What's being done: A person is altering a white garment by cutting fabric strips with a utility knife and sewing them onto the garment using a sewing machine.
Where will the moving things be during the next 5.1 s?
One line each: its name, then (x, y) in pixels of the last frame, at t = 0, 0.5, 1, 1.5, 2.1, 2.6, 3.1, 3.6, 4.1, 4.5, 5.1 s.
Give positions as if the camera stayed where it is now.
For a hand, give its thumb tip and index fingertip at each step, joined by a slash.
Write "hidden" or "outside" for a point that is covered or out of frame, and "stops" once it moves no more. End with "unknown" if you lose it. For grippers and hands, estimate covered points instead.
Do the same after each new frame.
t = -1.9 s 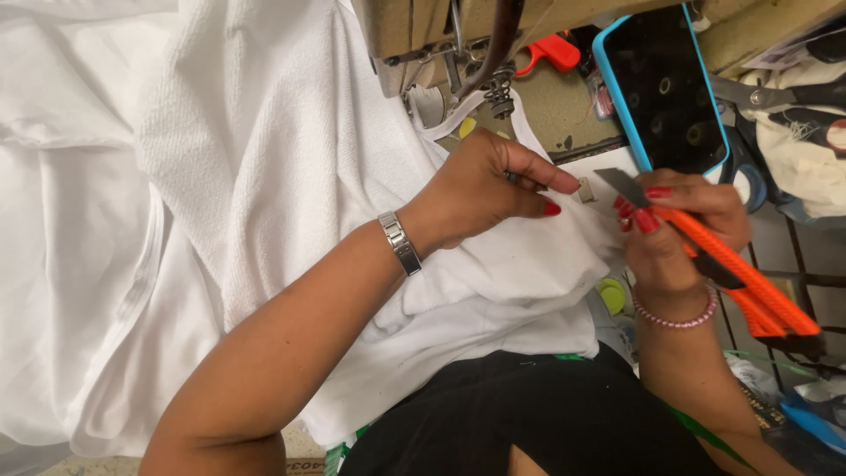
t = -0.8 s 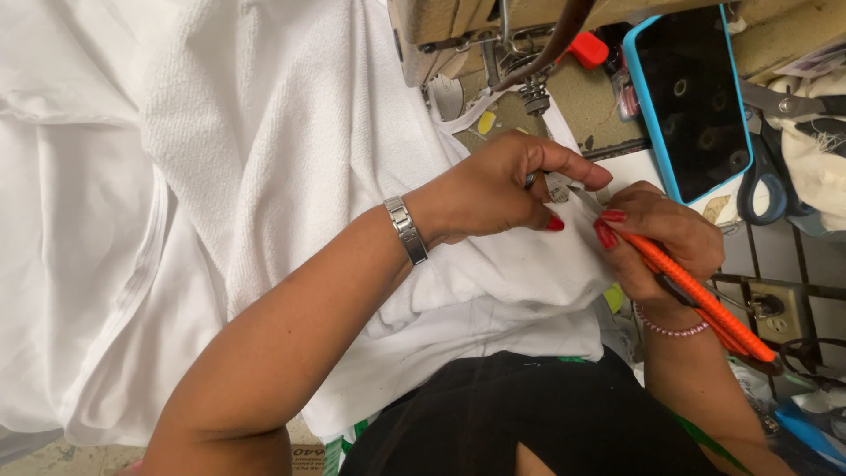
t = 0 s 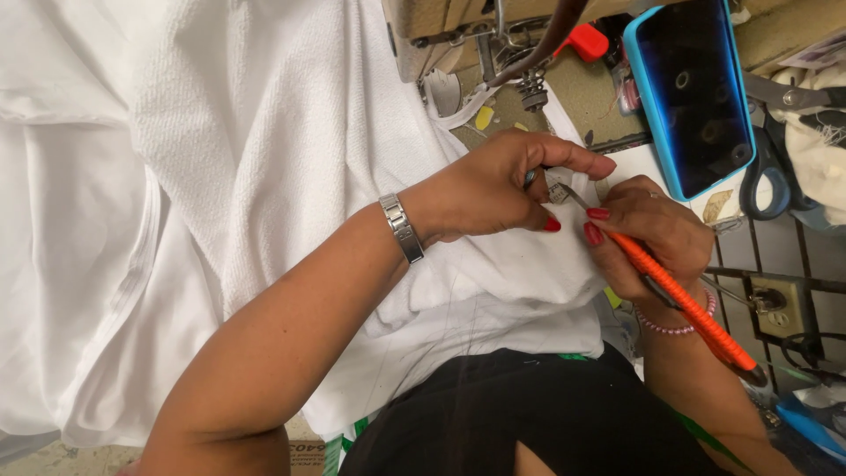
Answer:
orange utility knife: (668, 287) (683, 287) (761, 262) (716, 246) (719, 235) (711, 240) (657, 231) (630, 229) (643, 249) (625, 237) (621, 241)
white garment: (271, 198) (272, 199) (273, 203) (262, 207) (290, 157) (253, 176) (239, 183) (243, 191) (251, 184) stops
left hand: (551, 226)/(611, 173) (549, 230)/(617, 164) (558, 231)/(609, 190) (596, 215)/(575, 218) (597, 239)/(578, 234) (594, 196)/(574, 196) (582, 211)/(584, 197) (590, 215)/(581, 208) (581, 232)/(582, 217) (575, 232)/(575, 222) (575, 240)/(572, 233)
right hand: (587, 227)/(602, 226) (598, 228)/(609, 225) (717, 211)/(703, 193) (604, 172)/(665, 155) (621, 156)/(676, 138) (622, 192)/(673, 144) (653, 214)/(721, 162) (615, 225)/(623, 184) (633, 242)/(639, 204) (619, 229)/(610, 196) (614, 239)/(608, 202)

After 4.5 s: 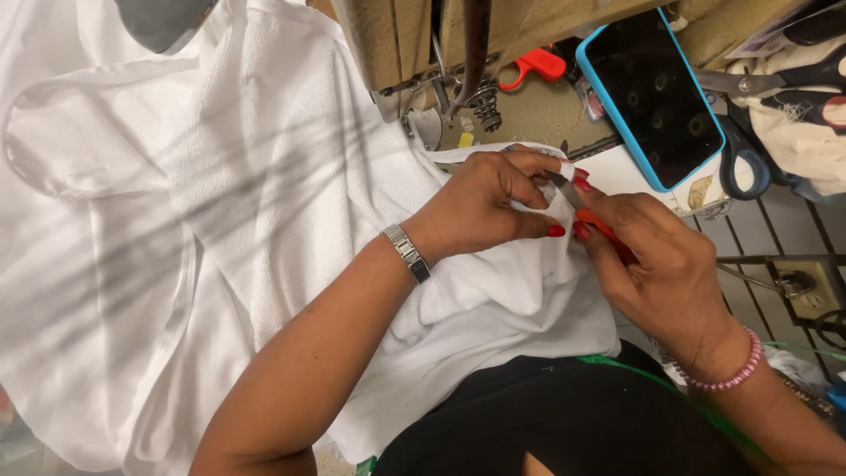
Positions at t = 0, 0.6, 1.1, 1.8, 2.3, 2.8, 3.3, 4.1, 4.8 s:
orange utility knife: (598, 229) (596, 233) (604, 235) (616, 226) (639, 206) (651, 200) (614, 200) (597, 217) (601, 233)
left hand: (556, 231)/(555, 222) (555, 238)/(552, 232) (552, 244)/(546, 240) (536, 213)/(554, 216) (577, 217)/(532, 234) (569, 233)/(574, 228) (571, 200)/(550, 206) (564, 213)/(545, 210) (564, 226)/(565, 219)
right hand: (593, 223)/(577, 194) (591, 233)/(577, 199) (590, 229)/(587, 198) (561, 194)/(570, 188) (580, 181)/(611, 162) (594, 162)/(638, 136) (573, 181)/(582, 150) (590, 207)/(586, 174) (594, 227)/(591, 200)

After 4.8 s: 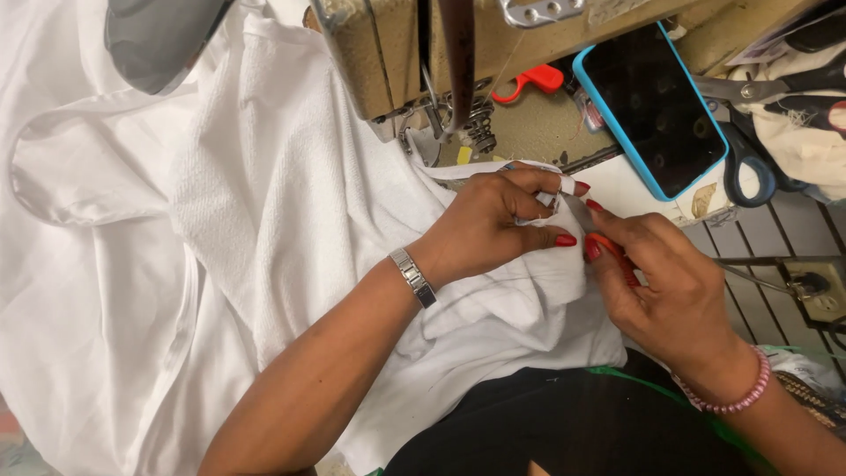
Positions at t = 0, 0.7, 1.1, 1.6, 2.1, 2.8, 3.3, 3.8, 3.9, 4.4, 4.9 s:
orange utility knife: (604, 249) (611, 252) (601, 255) (597, 248) (653, 268) (623, 243) (645, 233) (629, 231) (645, 218) (606, 253) (615, 261)
left hand: (567, 240)/(568, 232) (565, 252)/(545, 250) (562, 254)/(552, 248) (561, 262)/(563, 249) (539, 255)/(510, 241) (569, 243)/(566, 237) (574, 269)/(590, 244) (580, 227)/(565, 230) (571, 227)/(570, 214) (571, 239)/(573, 221) (557, 257)/(558, 243)
right hand: (598, 241)/(594, 215) (604, 244)/(597, 218) (601, 251)/(582, 224) (597, 243)/(584, 215) (604, 261)/(617, 221) (575, 200)/(580, 211) (597, 197)/(641, 178) (592, 223)/(604, 187) (629, 218)/(640, 201) (595, 242)/(595, 211) (606, 254)/(604, 221)

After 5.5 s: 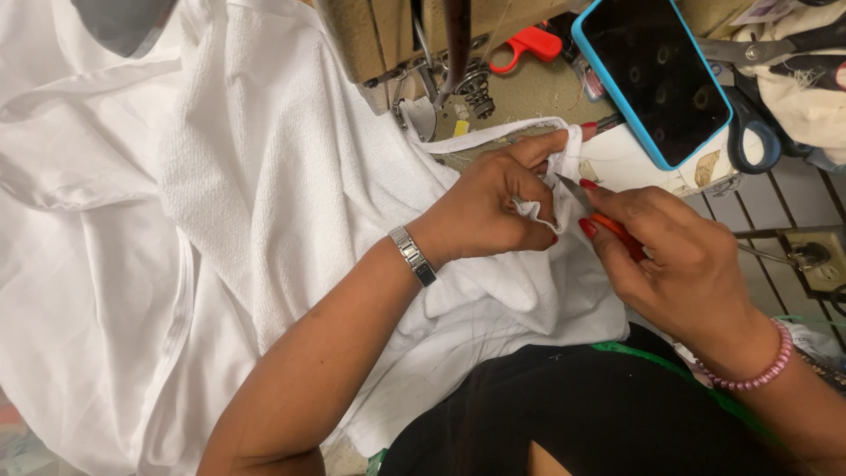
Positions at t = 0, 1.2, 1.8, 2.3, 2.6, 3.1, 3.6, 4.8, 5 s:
orange utility knife: (611, 229) (588, 77) (507, 128) (507, 128) (482, 100) (475, 107) (467, 116) stops
white garment: (264, 225) (274, 283) (278, 279) (279, 276) (276, 265) (242, 313) (136, 351) (184, 354) (185, 376)
left hand: (553, 239)/(556, 233) (385, 363)/(378, 354) (319, 377)/(315, 383) (356, 389)/(227, 429) (328, 366)/(206, 394) (233, 338)/(167, 343) (163, 228)/(88, 202) (293, 323)/(280, 241) (435, 285)/(445, 265)
right hand: (599, 220)/(587, 194) (492, 64)/(506, 99) (497, 251)/(513, 272) (546, 277)/(513, 259) (481, 115)/(514, 97) (487, 42)/(503, 57) (490, 284)/(445, 243) (617, 310)/(580, 306) (479, 221)/(475, 165)

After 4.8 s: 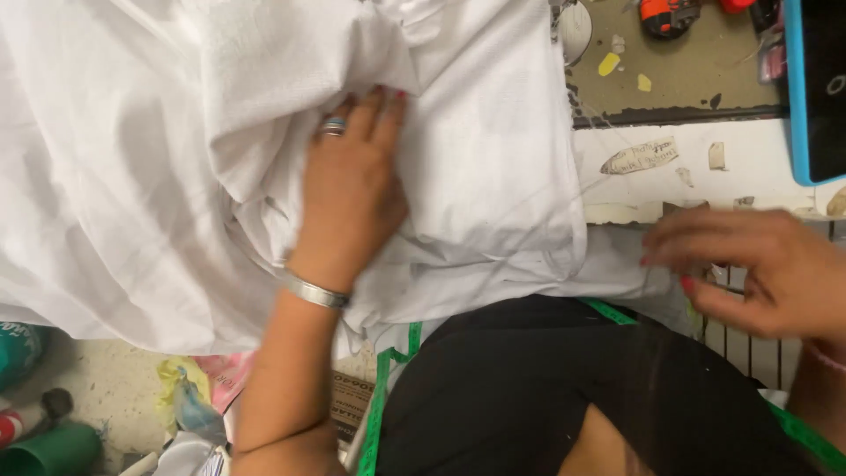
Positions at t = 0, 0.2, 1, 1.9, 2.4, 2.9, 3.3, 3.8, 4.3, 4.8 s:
white garment: (284, 159) (288, 170) (300, 163) (295, 150) (303, 155) (303, 140) (306, 154) (306, 178) (364, 178) (420, 165)
left hand: (378, 176)/(398, 92) (529, 184)/(548, 167) (576, 237)/(568, 242) (543, 224)/(541, 164) (557, 202)/(545, 140) (550, 190)/(553, 132) (545, 213)/(570, 141) (557, 212)/(575, 152) (583, 197)/(590, 127) (601, 205)/(590, 121)
right hand: (687, 282)/(648, 268) (588, 149)/(611, 90) (760, 311)/(788, 347) (572, 235)/(552, 199) (602, 218)/(587, 216) (581, 221)/(564, 214) (588, 219)/(572, 217) (537, 256)/(532, 226) (642, 369)/(621, 342) (680, 383)/(689, 369)

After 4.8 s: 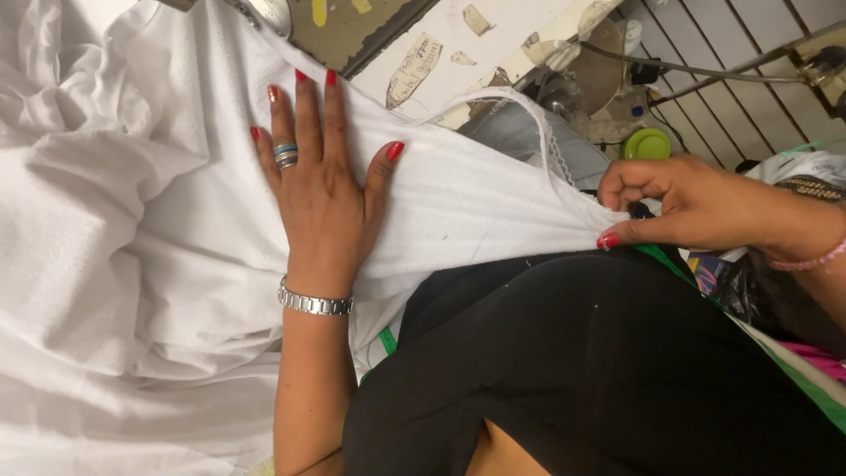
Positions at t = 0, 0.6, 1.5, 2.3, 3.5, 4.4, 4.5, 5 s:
white garment: (211, 225) (160, 257) (101, 288) (73, 256) (65, 260) (61, 257) (54, 255) (39, 244)
left hand: (396, 143)/(330, 77) (385, 149)/(306, 97) (350, 222)/(360, 215) (299, 88)/(277, 61) (292, 81)/(263, 36) (306, 129)/(314, 115) (323, 149)/(319, 105) (320, 144)/(299, 66)
right hand: (610, 238)/(611, 219) (528, 163)/(497, 135) (384, 177)/(367, 176) (374, 199)/(367, 201) (349, 175)/(330, 176) (343, 162)/(336, 170) (345, 162)/(337, 167) (348, 165)/(353, 162)

